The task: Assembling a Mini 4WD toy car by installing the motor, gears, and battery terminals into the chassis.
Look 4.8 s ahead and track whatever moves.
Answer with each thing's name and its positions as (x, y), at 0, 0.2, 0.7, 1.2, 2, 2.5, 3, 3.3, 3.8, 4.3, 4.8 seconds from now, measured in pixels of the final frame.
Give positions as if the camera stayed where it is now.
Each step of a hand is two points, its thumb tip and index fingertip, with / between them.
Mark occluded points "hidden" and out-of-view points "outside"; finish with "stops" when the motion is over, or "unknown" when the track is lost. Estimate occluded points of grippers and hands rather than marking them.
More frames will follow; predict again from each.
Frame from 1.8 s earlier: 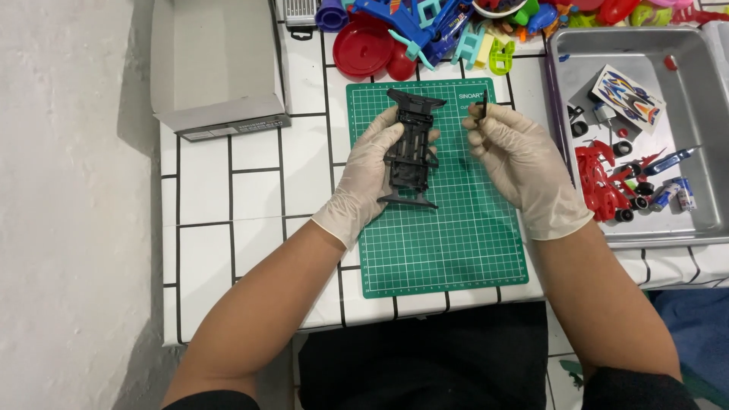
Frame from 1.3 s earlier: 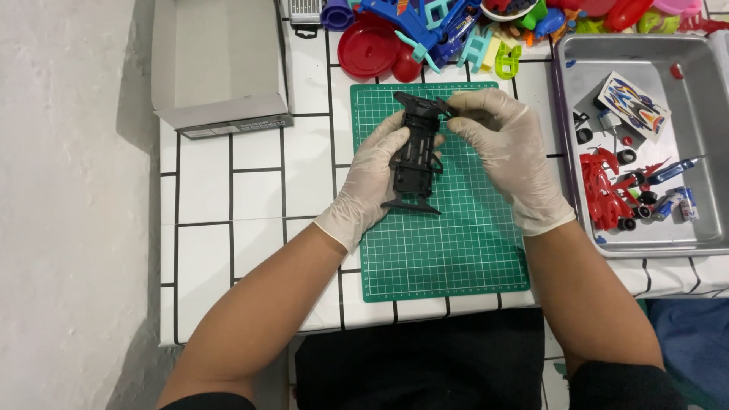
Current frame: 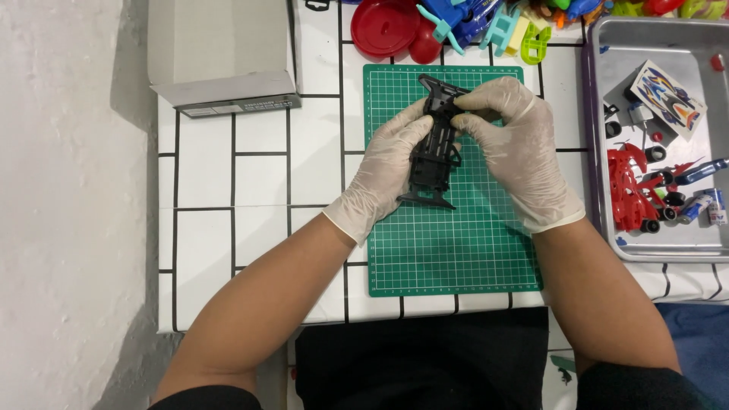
left hand: (440, 119)/(442, 96) (441, 120)/(444, 98) (441, 121)/(445, 101) (448, 112)/(444, 102) (438, 112)/(433, 108) (440, 110)/(437, 110) (444, 107)/(442, 100) (439, 106)/(443, 104) (443, 103)/(446, 104) (449, 106)/(443, 104) (437, 106)/(428, 100)
right hand: (453, 118)/(460, 99) (452, 120)/(459, 102) (452, 121)/(457, 104) (453, 126)/(454, 112) (448, 131)/(449, 117) (450, 129)/(450, 116) (455, 129)/(457, 109) (455, 126)/(457, 108) (458, 129)/(456, 112) (456, 129)/(453, 113) (452, 125)/(468, 105)

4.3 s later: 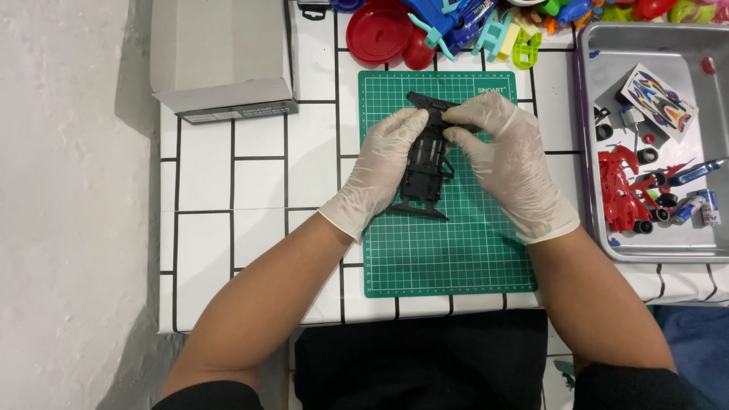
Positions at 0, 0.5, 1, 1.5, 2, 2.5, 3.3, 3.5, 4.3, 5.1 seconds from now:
black toy car chassis: (426, 157) (423, 155) (426, 154) (436, 148) (440, 147) (443, 152) (445, 146) (443, 146) (448, 152) (440, 148)
small black plastic cover: (435, 117) (434, 112) (436, 111) (448, 109) (451, 116) (453, 130) (449, 100) (446, 101) (455, 115) (449, 111)
left hand: (439, 109)/(435, 108) (428, 110)/(421, 104) (430, 113)/(423, 107) (425, 119)/(432, 110) (428, 129)/(429, 114) (435, 138)/(436, 120) (434, 126)/(438, 95) (432, 124)/(440, 95) (438, 129)/(443, 105) (433, 120)/(445, 109)
right hand: (446, 132)/(443, 116) (442, 128)/(457, 108) (440, 127)/(443, 121) (454, 126)/(462, 120) (460, 136)/(468, 126) (454, 146)/(462, 137) (464, 110)/(461, 118) (475, 106)/(500, 83) (454, 128)/(457, 100) (463, 120)/(454, 108)

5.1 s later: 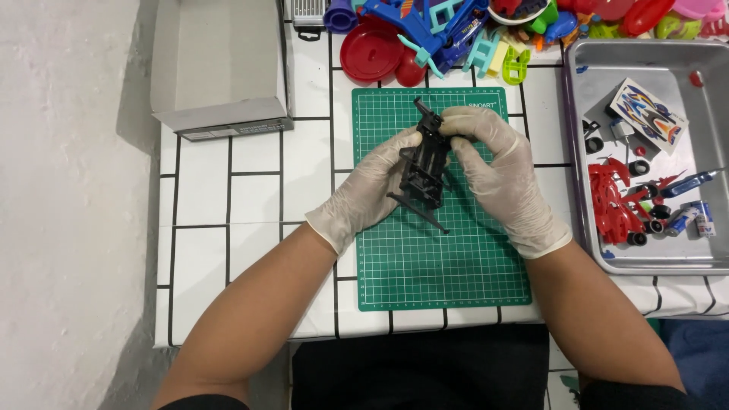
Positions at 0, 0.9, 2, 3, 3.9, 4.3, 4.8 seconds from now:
black toy car chassis: (428, 165) (427, 169) (436, 170) (437, 167) (427, 183) (428, 188) (428, 194)
small black plastic cover: (436, 129) (439, 134) (439, 131) (436, 127) (424, 146) (425, 152) (429, 156)
left hand: (421, 138)/(433, 126) (422, 136)/(432, 131) (430, 148)/(437, 130) (431, 151)/(434, 127) (419, 169)/(406, 148) (416, 174)/(409, 151) (417, 149)/(410, 118)
right hand: (450, 137)/(440, 127) (441, 148)/(441, 122) (483, 129)/(479, 90) (461, 128)/(459, 104) (457, 149)/(445, 126) (459, 150)/(443, 128) (483, 133)/(479, 130)

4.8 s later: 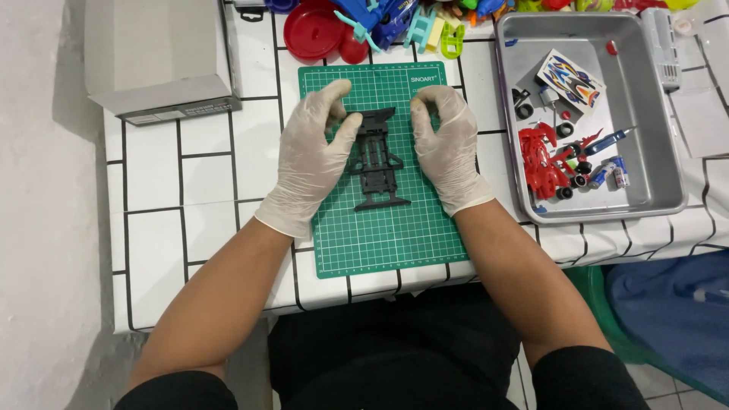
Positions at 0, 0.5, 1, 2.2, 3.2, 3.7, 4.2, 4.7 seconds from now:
small metal terminal: hidden hidden hidden hidden (383, 147) (388, 162) (380, 172) (380, 171)
left hand: (357, 117)/(347, 87) (338, 103)/(324, 76) (338, 102)/(330, 78) (390, 142)/(392, 112) (384, 134)/(385, 125) (354, 115)/(354, 83) (360, 121)/(353, 76) (364, 121)/(359, 79)
right hand: (418, 100)/(414, 98) (515, 103)/(504, 98) (538, 119)/(544, 126) (387, 132)/(389, 141) (387, 145)/(390, 136) (391, 158)/(390, 155) (383, 171)/(385, 169) (384, 171)/(385, 168)

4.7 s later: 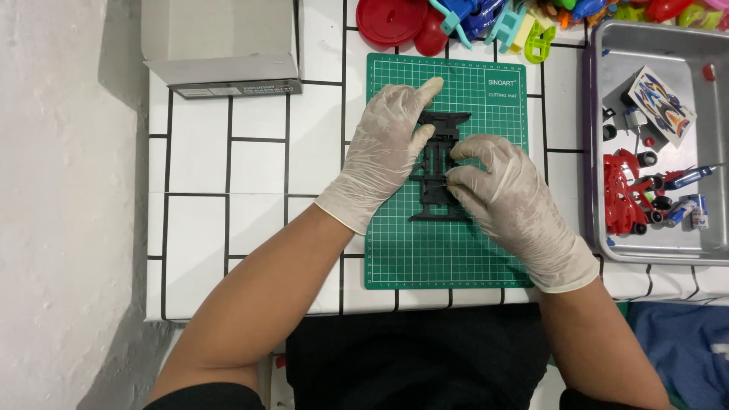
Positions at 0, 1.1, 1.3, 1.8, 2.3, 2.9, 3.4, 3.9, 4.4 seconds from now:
black toy car chassis: (436, 166) (436, 167) (438, 168) (437, 168) (441, 166) (449, 177) stops
right hand: (451, 184)/(454, 181) (446, 190)/(444, 178) (454, 185)/(448, 173) (453, 193)/(451, 176) (482, 186)/(462, 172) (495, 184)/(486, 168) (653, 185)/(655, 175) (644, 178)/(642, 168) (649, 171)/(646, 161)

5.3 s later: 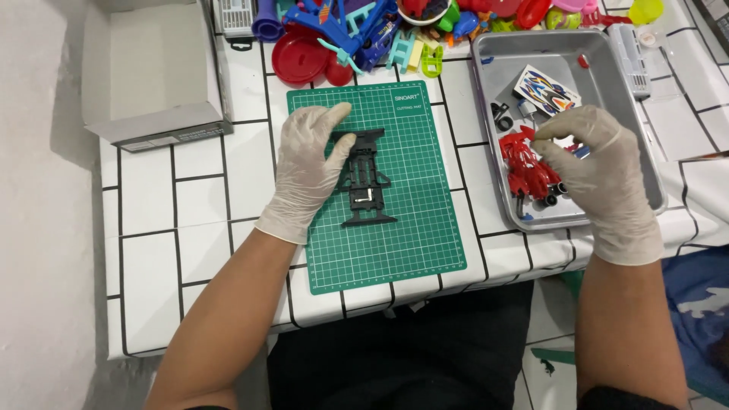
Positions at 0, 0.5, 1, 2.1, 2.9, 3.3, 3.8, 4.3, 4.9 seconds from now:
small metal terminal: (533, 140) (381, 157) (363, 145) (368, 153) (360, 174) (358, 190) (361, 190) hidden hidden
left hand: (351, 133)/(346, 106) (379, 176)/(379, 153) (360, 151)/(364, 146) (359, 150)/(367, 142) (350, 144)/(353, 110) (356, 146)/(358, 110) stops
right hand: (536, 139)/(538, 135) (381, 165)/(380, 161) (377, 148)/(376, 135) (372, 154)/(374, 152) (365, 177)/(364, 172) (364, 189)/(369, 188) (368, 190)/(372, 186) (365, 193)/(370, 189) (367, 189)/(365, 181)

